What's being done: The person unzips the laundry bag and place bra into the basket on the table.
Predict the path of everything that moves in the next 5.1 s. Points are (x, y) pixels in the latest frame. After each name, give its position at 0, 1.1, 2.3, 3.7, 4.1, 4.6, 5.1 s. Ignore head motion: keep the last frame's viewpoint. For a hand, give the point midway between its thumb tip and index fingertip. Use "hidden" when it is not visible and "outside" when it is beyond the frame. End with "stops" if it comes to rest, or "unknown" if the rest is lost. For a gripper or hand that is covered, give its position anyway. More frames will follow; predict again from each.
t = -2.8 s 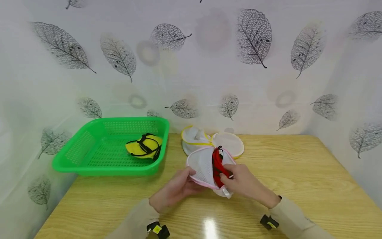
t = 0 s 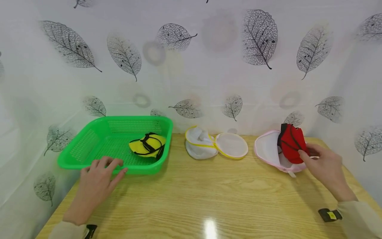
red bra with black straps: (292, 143) (294, 149) (268, 125) (201, 121) (185, 122) (160, 127) (145, 127)
right hand: (302, 149) (306, 149) (281, 137) (213, 130) (196, 131) (172, 135) (156, 130)

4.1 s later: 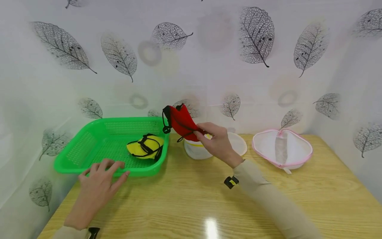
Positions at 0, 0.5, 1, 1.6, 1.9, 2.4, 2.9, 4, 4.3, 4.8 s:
red bra with black straps: (182, 122) (158, 129) (142, 128) (140, 141) (139, 145) (134, 149) stops
right hand: (194, 132) (170, 136) (153, 131) (148, 136) (149, 140) (146, 149) (146, 153) (179, 161) (199, 160) (248, 154)

